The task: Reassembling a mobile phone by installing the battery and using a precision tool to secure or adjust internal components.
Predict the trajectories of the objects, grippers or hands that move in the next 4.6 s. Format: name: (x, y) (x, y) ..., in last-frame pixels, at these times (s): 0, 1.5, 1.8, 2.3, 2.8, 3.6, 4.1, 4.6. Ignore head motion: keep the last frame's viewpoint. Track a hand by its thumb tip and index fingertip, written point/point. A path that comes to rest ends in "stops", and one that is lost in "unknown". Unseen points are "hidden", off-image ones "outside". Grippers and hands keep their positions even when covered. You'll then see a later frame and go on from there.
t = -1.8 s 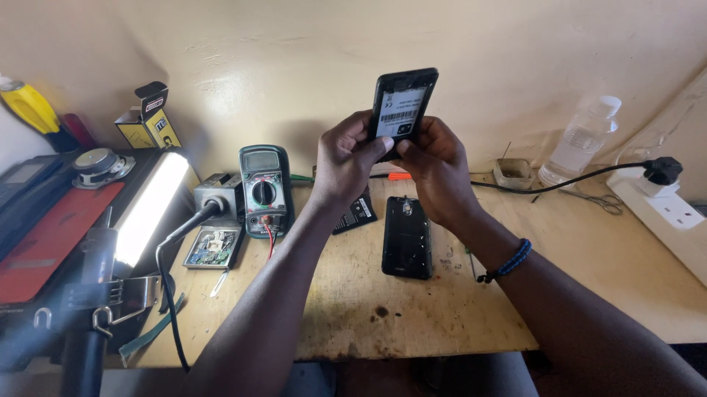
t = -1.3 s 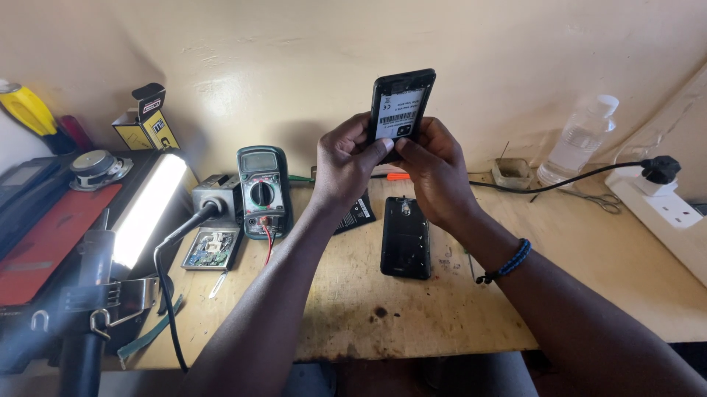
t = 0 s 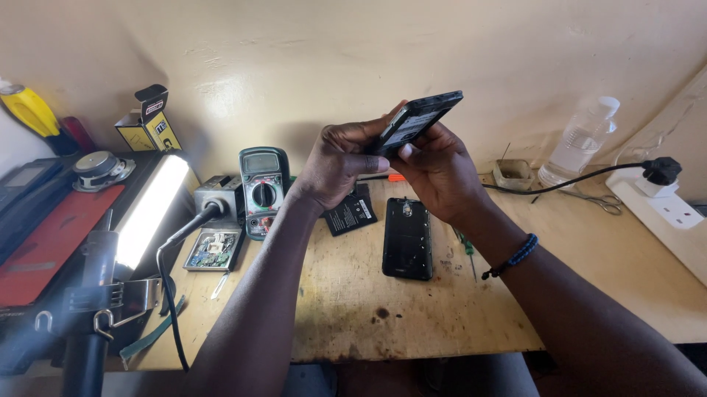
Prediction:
black smartphone without back cover: (411, 124) (420, 127) (423, 113) (420, 127) (415, 131) (414, 131) (415, 129) (408, 134)
left hand: (401, 169)/(403, 117) (396, 166)/(401, 118) (397, 139)/(397, 113) (395, 137)/(399, 118) (398, 141)/(405, 121) (393, 137)/(399, 121) stops
right hand: (400, 151)/(403, 123) (397, 151)/(397, 128) (401, 146)/(392, 124) (409, 139)/(411, 124) (414, 145)/(441, 106) (413, 143)/(436, 109) (413, 142)/(436, 115) (402, 142)/(434, 113)

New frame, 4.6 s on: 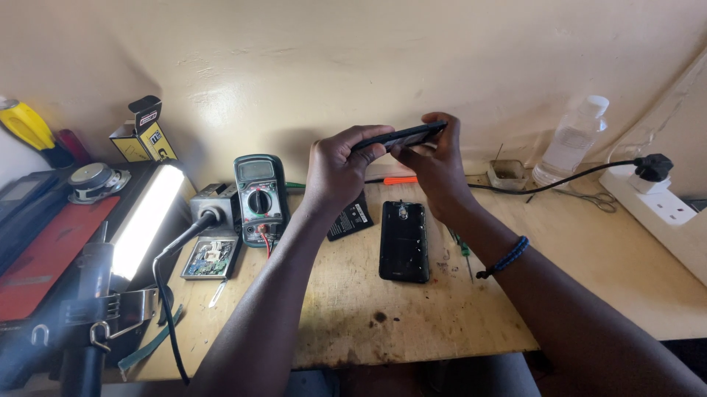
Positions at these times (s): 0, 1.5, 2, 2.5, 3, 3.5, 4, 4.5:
black smartphone without back cover: (400, 138) (384, 142) (383, 144) (388, 165) (388, 167) (393, 169) (397, 167) (398, 158)
left hand: (383, 141)/(389, 125) (396, 150)/(392, 128) (399, 146)/(394, 126) (394, 143)/(394, 132) (400, 149)/(396, 135) (398, 141)/(397, 130) (398, 143)/(397, 131) (405, 144)/(401, 129)
right hand: (394, 146)/(425, 117) (401, 139)/(401, 129) (402, 135)/(401, 124) (401, 139)/(400, 129) (404, 138)/(399, 130) (408, 137)/(402, 132) (408, 137)/(401, 134) (411, 142)/(395, 132)

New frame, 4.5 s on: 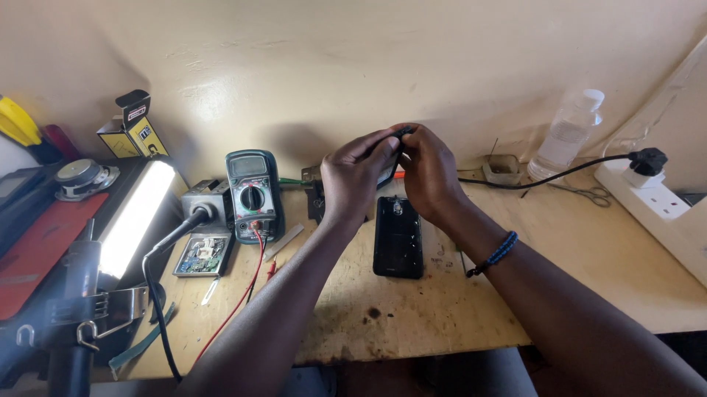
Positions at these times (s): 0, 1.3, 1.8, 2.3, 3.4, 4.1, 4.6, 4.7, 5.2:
black smartphone without back cover: (392, 154) (399, 146) (395, 146) (391, 144) (391, 142) (392, 139) (387, 143) (389, 147) (389, 153)
metal tweezers: hidden hidden hidden hidden (441, 221) (433, 155) (436, 102) (475, 83) (460, 110)
left hand: (399, 140)/(395, 125) (401, 144)/(409, 120) (403, 150)/(406, 127) (405, 146)/(404, 125) (406, 147)/(404, 128) (407, 146)/(406, 124) (399, 151)/(400, 130) (404, 154)/(405, 133) (400, 159)/(404, 142)
right hand: (405, 138)/(389, 129) (413, 143)/(380, 99) (409, 134)/(386, 117) (406, 131)/(388, 117) (425, 189)/(430, 188) (429, 134)/(415, 127) (443, 100)/(430, 98) (448, 93)/(430, 101) (432, 120)/(423, 113)

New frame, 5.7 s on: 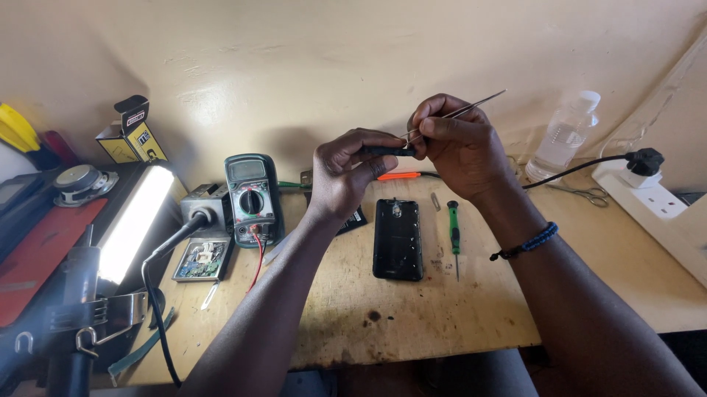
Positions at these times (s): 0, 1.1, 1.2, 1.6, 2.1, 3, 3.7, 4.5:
black smartphone without back cover: (387, 152) (383, 143) (383, 143) (379, 143) (376, 143) (380, 136) (389, 130) (386, 144)
metal tweezers: (454, 114) (459, 113) (459, 113) (454, 117) (452, 120) (448, 129) (439, 134) (450, 137)
left hand: (398, 158)/(398, 141) (398, 144)/(396, 128) (400, 143)/(395, 127) (393, 142)/(391, 126) (390, 143)/(388, 128) (395, 138)/(391, 120) (399, 144)/(391, 106) (387, 133)/(384, 120)
right hand: (424, 127)/(416, 117) (413, 123)/(414, 112) (412, 122)/(414, 112) (409, 125)/(405, 114) (405, 130)/(400, 118) (409, 112)/(398, 107) (392, 119)/(389, 98) (389, 138)/(397, 122)

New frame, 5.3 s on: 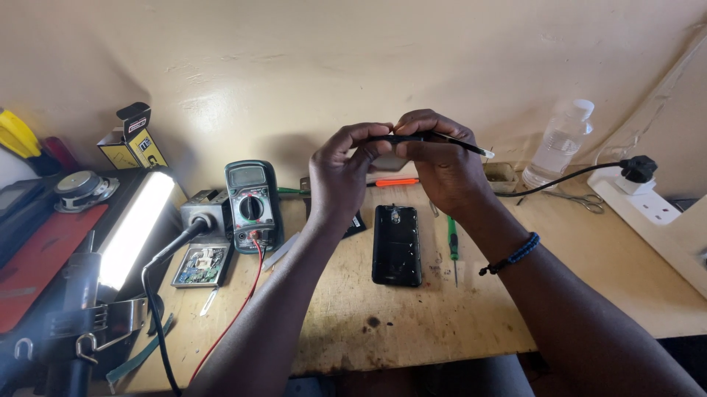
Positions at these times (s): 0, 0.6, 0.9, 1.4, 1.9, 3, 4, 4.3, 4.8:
black smartphone without back cover: (392, 149) (391, 142) (392, 147) (390, 140) (389, 142) (386, 141) (384, 139) (383, 137) (377, 139)
metal tweezers: (453, 141) (478, 119) (474, 102) (458, 116) (446, 117) (444, 122) stops
right hand: (394, 151)/(401, 132) (443, 113)/(436, 96) (459, 89)/(435, 88) (423, 125)/(435, 111) (429, 126)/(437, 113) (416, 136)/(429, 119) (415, 132)/(426, 118) (411, 132)/(418, 120) (397, 132)/(407, 121)

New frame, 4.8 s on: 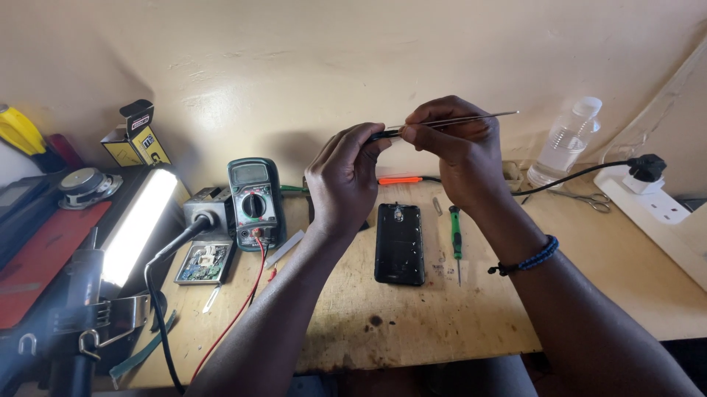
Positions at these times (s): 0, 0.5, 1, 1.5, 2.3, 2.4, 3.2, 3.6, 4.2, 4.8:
black smartphone without back cover: (381, 136) (383, 143) (381, 143) (381, 138) (388, 173) (389, 175) (389, 185) (389, 188) (392, 183) (387, 190)
metal tweezers: (453, 120) (458, 123) (456, 125) (461, 123) (416, 147) (418, 149) (406, 158) (403, 162) (421, 153) (415, 155)
left hand: (381, 136)/(382, 125) (388, 141)/(389, 132) (387, 143)/(386, 132) (382, 138)/(384, 126) (377, 134)/(382, 128) (379, 135)/(385, 131) (367, 146)/(382, 142) (369, 144)/(381, 146) (388, 133)/(388, 132) (371, 131)/(378, 140)
right hand: (401, 129)/(411, 118) (403, 137)/(408, 125) (405, 137)/(406, 125) (407, 127)/(407, 117) (391, 135)/(387, 131) (391, 136)/(388, 134) (384, 143)/(382, 149) (383, 145)/(379, 152) (398, 135)/(392, 138) (389, 141)/(384, 145)

